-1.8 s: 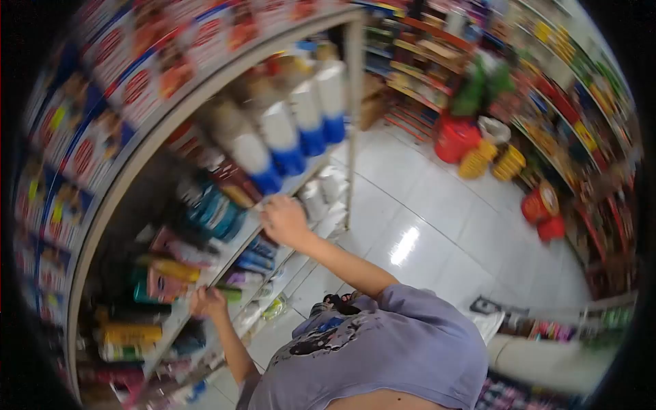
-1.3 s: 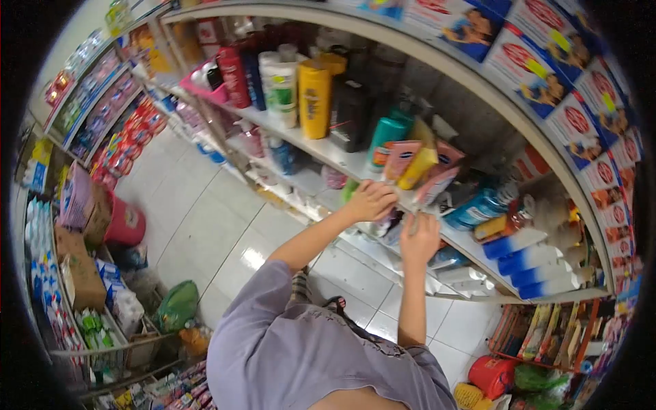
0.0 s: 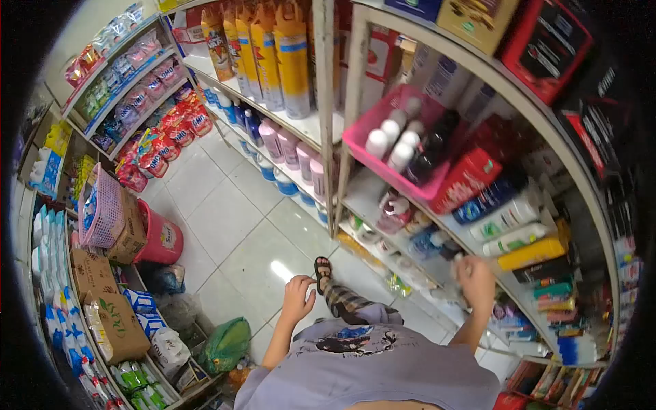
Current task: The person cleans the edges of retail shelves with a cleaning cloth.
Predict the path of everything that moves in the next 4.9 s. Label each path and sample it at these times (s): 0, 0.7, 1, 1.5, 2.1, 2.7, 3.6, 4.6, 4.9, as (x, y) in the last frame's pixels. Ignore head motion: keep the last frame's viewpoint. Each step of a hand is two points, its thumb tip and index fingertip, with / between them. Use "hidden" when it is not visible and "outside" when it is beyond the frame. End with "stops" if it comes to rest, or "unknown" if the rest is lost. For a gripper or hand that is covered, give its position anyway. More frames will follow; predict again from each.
crumpled grey cleaning cloth: (458, 269) (299, 15) (313, 23) (318, 64) (319, 249) outside hidden hidden (579, 366)
left hand: (313, 291)/(314, 281) (318, 116)/(327, 106) (320, 117)/(337, 116) (294, 101)/(317, 89) (323, 170)/(320, 138) (373, 265)/(375, 268) (553, 338)/(551, 338) (549, 338)/(543, 326) (554, 343)/(549, 332)
right hand: (455, 260)/(459, 259) (287, 36)/(285, 16) (306, 34)/(307, 19) (314, 70)/(318, 66) (305, 249)/(316, 249) outside unknown

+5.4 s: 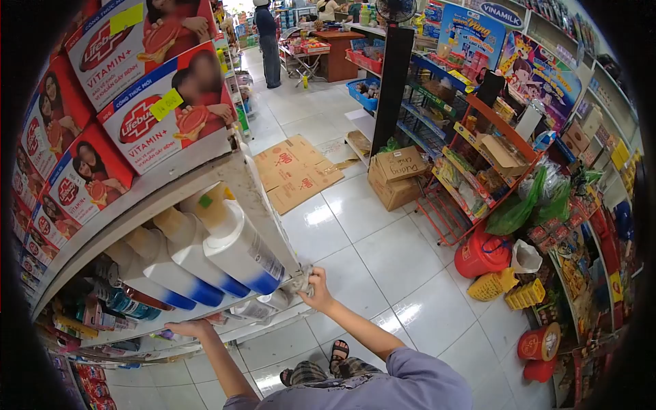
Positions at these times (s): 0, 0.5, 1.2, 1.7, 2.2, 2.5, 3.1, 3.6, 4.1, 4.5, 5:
crumpled grey cleaning cloth: (303, 282) (306, 289) (305, 290) (312, 295) (312, 290) (293, 273) (273, 230) (297, 273) (292, 267) (298, 275) (289, 266)
right hand: (297, 290)/(306, 278) (303, 296)/(311, 283) (301, 297)/(310, 282) (307, 301)/(316, 289) (320, 287)/(323, 283) (291, 268)/(299, 253) (254, 239)/(280, 219) (286, 272)/(300, 260) (281, 267)/(298, 256) (286, 272)/(301, 260) (282, 262)/(296, 251)

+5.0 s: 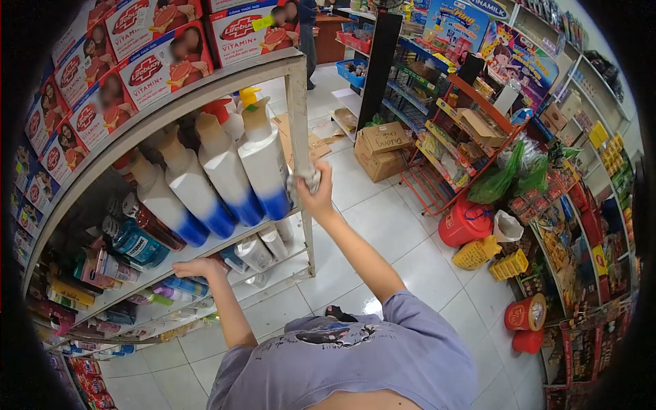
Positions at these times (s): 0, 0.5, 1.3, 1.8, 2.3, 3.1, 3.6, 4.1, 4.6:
crumpled grey cleaning cloth: (304, 181) (308, 178) (308, 175) (309, 190) (308, 207) (306, 199) (307, 200) (307, 214) (308, 201)
right hand: (299, 179)/(312, 168) (302, 175)/(311, 164) (311, 172)/(312, 167) (307, 185)/(309, 181) (306, 201)/(310, 195) (306, 195)/(312, 188) (308, 196)/(312, 193) (308, 205)/(311, 201) (310, 191)/(311, 189)

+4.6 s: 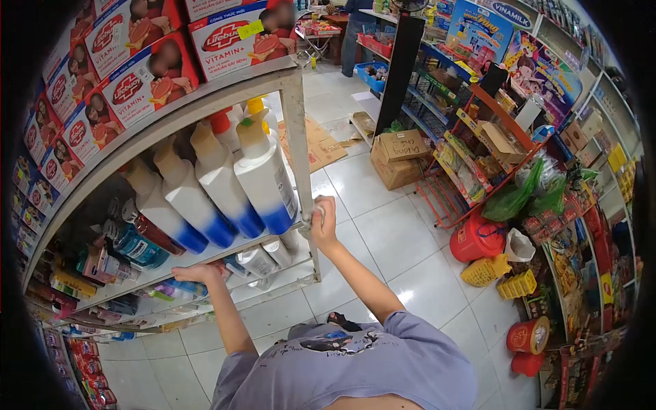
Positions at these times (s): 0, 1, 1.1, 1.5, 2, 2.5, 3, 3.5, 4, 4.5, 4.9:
crumpled grey cleaning cloth: (311, 217) (312, 220) (312, 233) (310, 210) (312, 214) (302, 230) (306, 219) (306, 217) (315, 216) (314, 215) (311, 210)
right hand: (313, 207)/(315, 205) (313, 212)/(315, 210) (315, 222)/(317, 221) (314, 201)/(316, 199) (315, 206)/(316, 205) (314, 221)/(316, 218) (310, 216)/(314, 209) (308, 209)/(313, 204) (310, 207)/(313, 207) (319, 200)/(317, 205) (317, 197)/(316, 193)

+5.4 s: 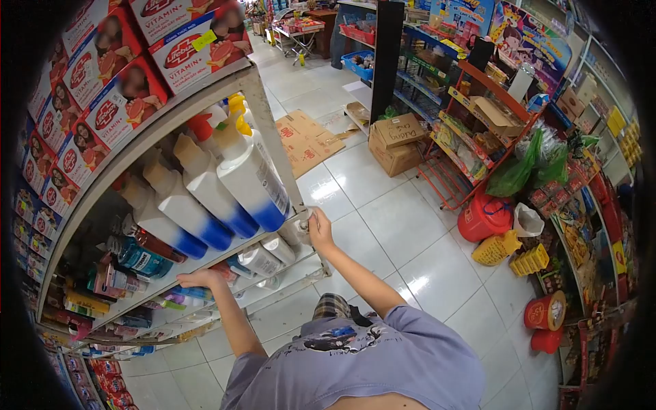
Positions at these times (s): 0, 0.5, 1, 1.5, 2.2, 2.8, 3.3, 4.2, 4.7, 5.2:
crumpled grey cleaning cloth: (304, 225) (296, 209) (294, 200) (305, 217) (300, 203) (303, 215) (303, 221) (395, 292) (390, 289) (317, 243)
left hand: (176, 277)/(178, 273) (176, 277)/(180, 274) (176, 277)/(179, 274) (176, 276)/(178, 275) (176, 277)/(178, 275) (175, 276)/(179, 279) (177, 276)/(180, 277) (368, 273)/(380, 277) (388, 267)/(400, 268) (263, 273)/(274, 267)
right hand: (310, 213)/(307, 209) (301, 197)/(299, 186) (304, 185)/(293, 177) (314, 206)/(304, 201) (310, 192)/(299, 186) (312, 203)/(304, 197) (311, 210)/(305, 204) (422, 275)/(418, 286) (377, 312)/(403, 276) (319, 244)/(323, 235)

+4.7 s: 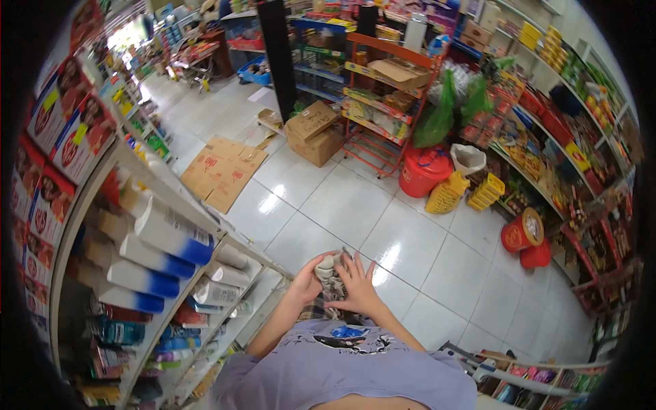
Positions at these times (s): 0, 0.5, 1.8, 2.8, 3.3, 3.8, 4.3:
crumpled grey cleaning cloth: (331, 277) (245, 260) (228, 229) (202, 200) (195, 202) (221, 223) (250, 247)
left hand: (320, 256)/(335, 253) (213, 304)/(222, 295) (168, 305)/(159, 309) stops
right hand: (328, 303)/(338, 260) (246, 260)/(248, 250) (222, 235)/(225, 225) (194, 216)/(201, 199) (179, 214)/(187, 193) (211, 231)/(217, 216) (245, 253)/(251, 240)

